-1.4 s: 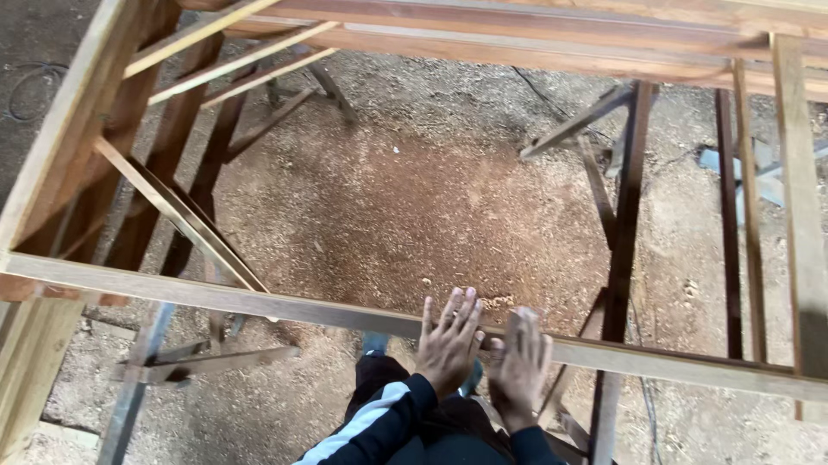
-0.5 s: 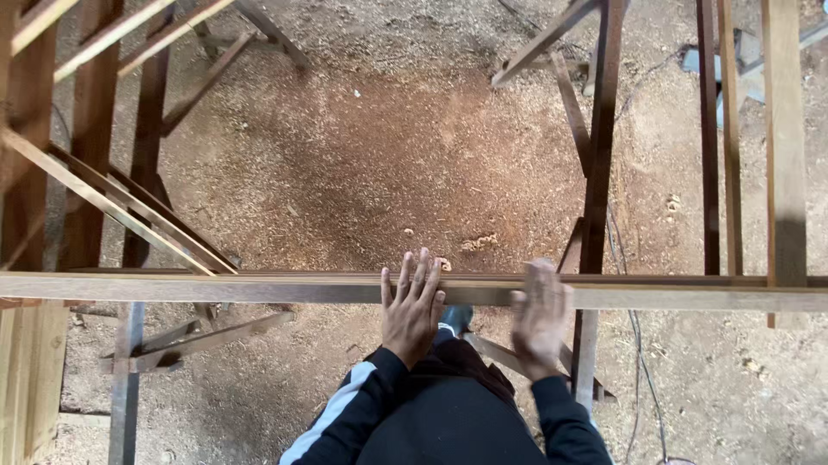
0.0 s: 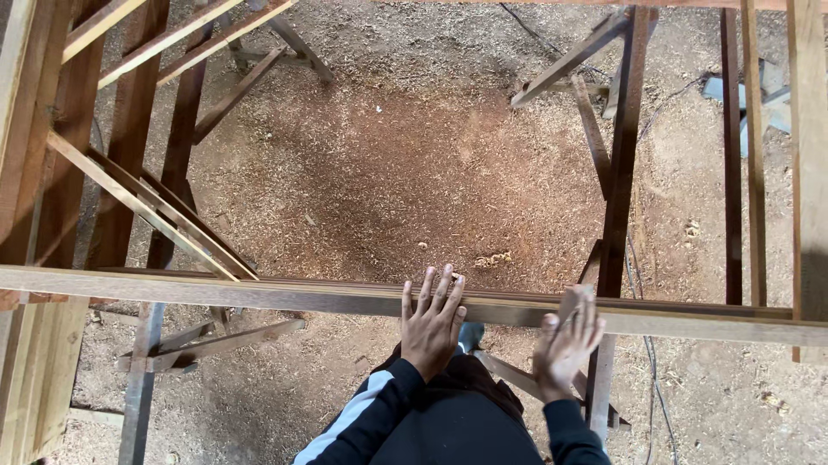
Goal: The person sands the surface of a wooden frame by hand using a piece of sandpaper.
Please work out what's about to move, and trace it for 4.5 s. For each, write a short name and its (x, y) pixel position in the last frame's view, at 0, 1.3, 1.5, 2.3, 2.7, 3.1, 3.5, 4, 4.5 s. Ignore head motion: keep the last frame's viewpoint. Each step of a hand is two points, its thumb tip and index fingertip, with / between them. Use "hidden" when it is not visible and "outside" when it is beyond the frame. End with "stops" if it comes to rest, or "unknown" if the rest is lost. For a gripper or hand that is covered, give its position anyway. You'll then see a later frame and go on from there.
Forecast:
folded piece of sandpaper: (574, 304) (563, 305) (605, 315) (600, 321) (568, 326) (489, 305) (479, 301) (436, 295) (423, 294)
left hand: (463, 309)/(461, 277) (492, 326)/(501, 291) (503, 326)/(511, 293) (443, 317)/(434, 284) (480, 335)/(480, 300) (446, 321)/(449, 286) (387, 296)/(390, 272) (385, 288)/(377, 256) (363, 290)/(352, 261)
right hand: (556, 315)/(578, 293) (542, 323)/(565, 303) (585, 329)/(612, 307) (582, 335)/(605, 304) (557, 347)/(577, 312) (474, 327)/(496, 294) (459, 312)/(488, 288) (421, 316)/(439, 281) (417, 320)/(424, 284)

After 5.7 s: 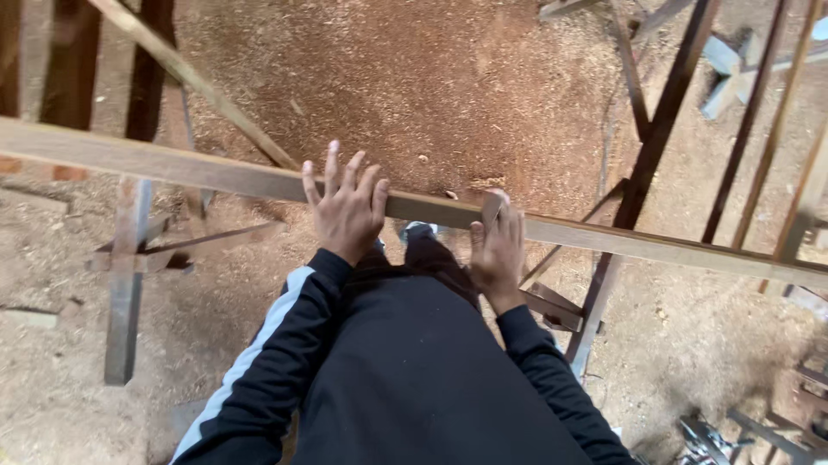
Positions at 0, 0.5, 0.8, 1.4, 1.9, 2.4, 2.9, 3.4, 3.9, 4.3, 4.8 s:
folded piece of sandpaper: (494, 208) (444, 198) (489, 200) (513, 204) (440, 190) (465, 192) (456, 196) (455, 199) (464, 197) (451, 196) (439, 204)
left hand: (385, 183)/(374, 171) (378, 176)/(371, 170) (377, 169)/(371, 164) (380, 169)/(373, 166) (400, 190)/(398, 156) (414, 201)/(416, 165) (414, 199)/(415, 163) stops
right hand: (474, 220)/(487, 189) (435, 220)/(449, 187) (464, 221)/(486, 191) (487, 220)/(511, 196) (426, 214)/(446, 185) (446, 210)/(465, 182) (437, 219)/(456, 186) (438, 222)/(462, 189) (445, 215)/(462, 185) (434, 212)/(453, 185) (429, 221)/(449, 190)

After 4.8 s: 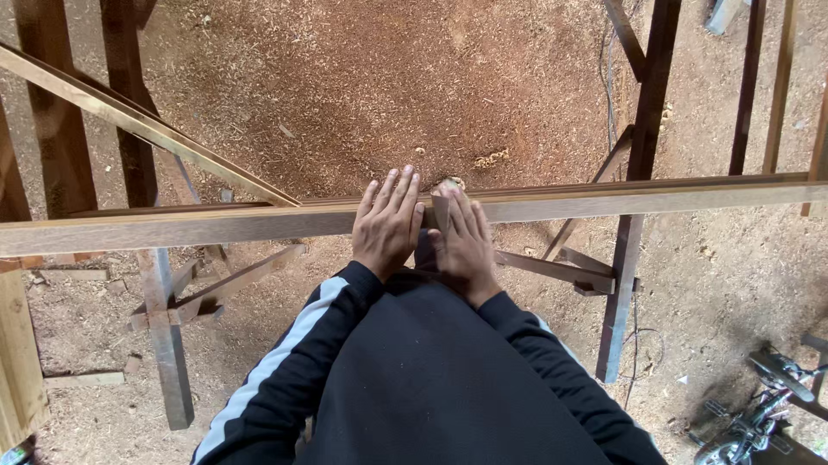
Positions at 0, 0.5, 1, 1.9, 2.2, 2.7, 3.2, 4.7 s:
folded piece of sandpaper: (444, 205) (479, 193) (450, 194) (484, 183) (492, 180) (492, 193) (526, 194) (622, 184)
left hand: (419, 204)/(415, 174) (420, 204)/(417, 175) (422, 202)/(417, 176) (427, 206)/(421, 169) (436, 208)/(431, 169) (460, 208)/(450, 174) (486, 210)/(479, 182) (551, 210)/(550, 176)
right hand: (437, 226)/(451, 188) (459, 220)/(481, 185) (447, 218)/(456, 183) (466, 205)/(481, 170) (471, 204)/(492, 168) (483, 219)/(499, 184) (511, 215)/(515, 184) (604, 209)/(619, 175)

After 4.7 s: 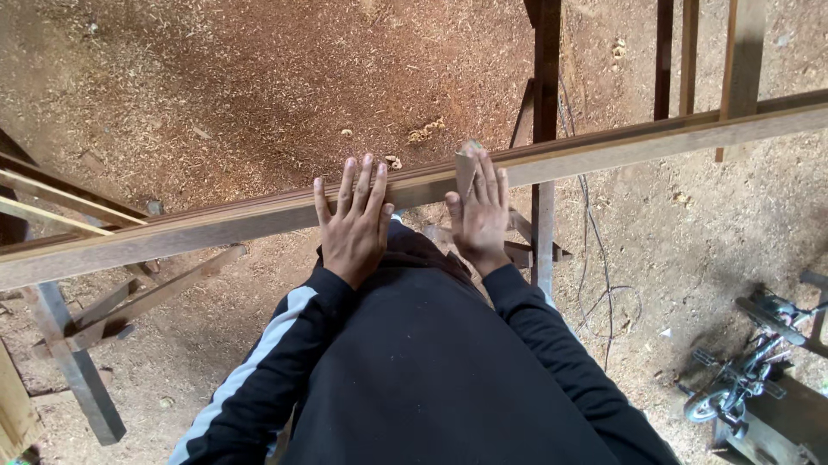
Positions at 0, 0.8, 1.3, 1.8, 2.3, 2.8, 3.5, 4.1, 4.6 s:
folded piece of sandpaper: (468, 165) (418, 174) (463, 174) (544, 150) (466, 177) (516, 164) (432, 179) (415, 176) (370, 180)
left hand: (388, 205)/(381, 167) (387, 207)/(388, 165) (409, 198)/(406, 161) (436, 191)/(433, 157) (436, 186)/(431, 155) (416, 183)/(405, 156) (387, 191)/(382, 161) (349, 192)/(342, 164) (322, 198)/(309, 160)
right hand: (449, 196)/(469, 155) (412, 201)/(428, 164) (447, 201)/(465, 165) (518, 182)/(548, 148) (465, 202)/(473, 169) (495, 199)/(514, 154) (418, 211)/(426, 166) (395, 217)/(402, 170) (356, 217)/(360, 170)

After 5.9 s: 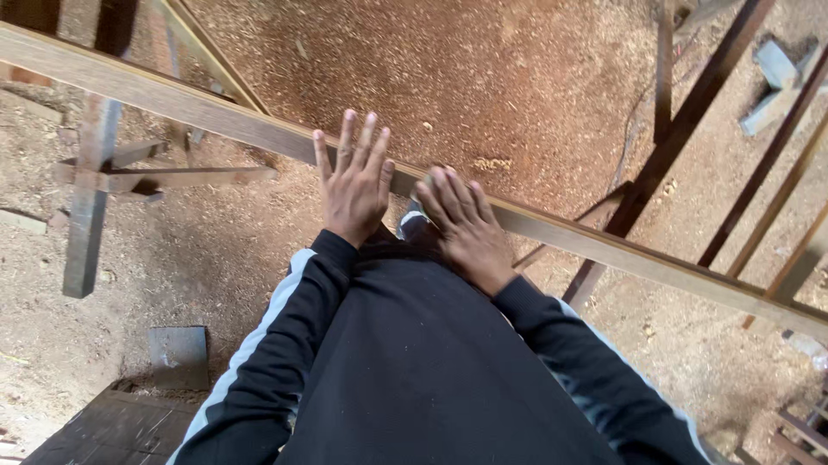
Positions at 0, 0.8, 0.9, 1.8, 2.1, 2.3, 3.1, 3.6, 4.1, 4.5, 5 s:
folded piece of sandpaper: (436, 189) (411, 163) (427, 174) (427, 175) (427, 169) (401, 154) (387, 152) (393, 167) (394, 159) (375, 156) (332, 153)
left hand: (392, 162)/(385, 128) (380, 152)/(384, 123) (379, 151)/(384, 122) (369, 135)/(370, 117) (385, 146)/(382, 109) (375, 148)/(369, 109) (335, 141)/(343, 110) (324, 140)/(331, 105) (322, 129)/(327, 102) (326, 137)/(322, 98) (287, 132)/(277, 92)
right hand: (422, 225)/(419, 183) (399, 200)/(400, 158) (410, 205)/(411, 163) (415, 213)/(408, 170) (414, 209)/(408, 162) (398, 198)/(387, 155) (384, 191)/(370, 148) (393, 200)/(367, 158) (411, 192)/(372, 156) (377, 194)/(358, 150) (347, 187)/(315, 153)

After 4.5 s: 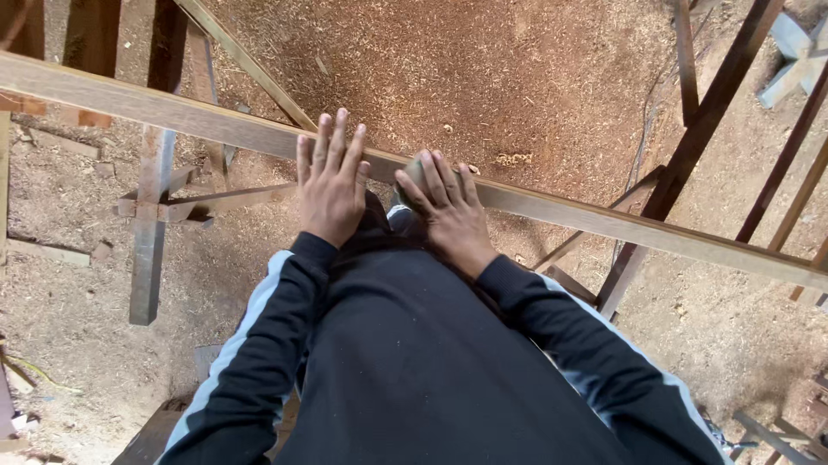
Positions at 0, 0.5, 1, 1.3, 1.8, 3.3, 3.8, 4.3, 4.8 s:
folded piece of sandpaper: (414, 176) (371, 175) (313, 140) (329, 152) (339, 147) (354, 148) (377, 152) (335, 148) (369, 152)
left hand: (367, 162)/(360, 123) (328, 159)/(315, 121) (280, 132)/(279, 101) (283, 137)/(284, 106) (293, 146)/(301, 118) (306, 149)/(314, 118) (307, 152)/(317, 118) (308, 152)/(313, 114) (304, 151)/(304, 106)
right hand: (416, 212)/(398, 172) (386, 207)/(357, 178) (309, 184)/(292, 138) (321, 190)/(306, 149) (317, 179)/(330, 137) (330, 169)/(350, 137) (341, 160)/(370, 134) (312, 171)/(330, 137) (339, 170)/(360, 133)

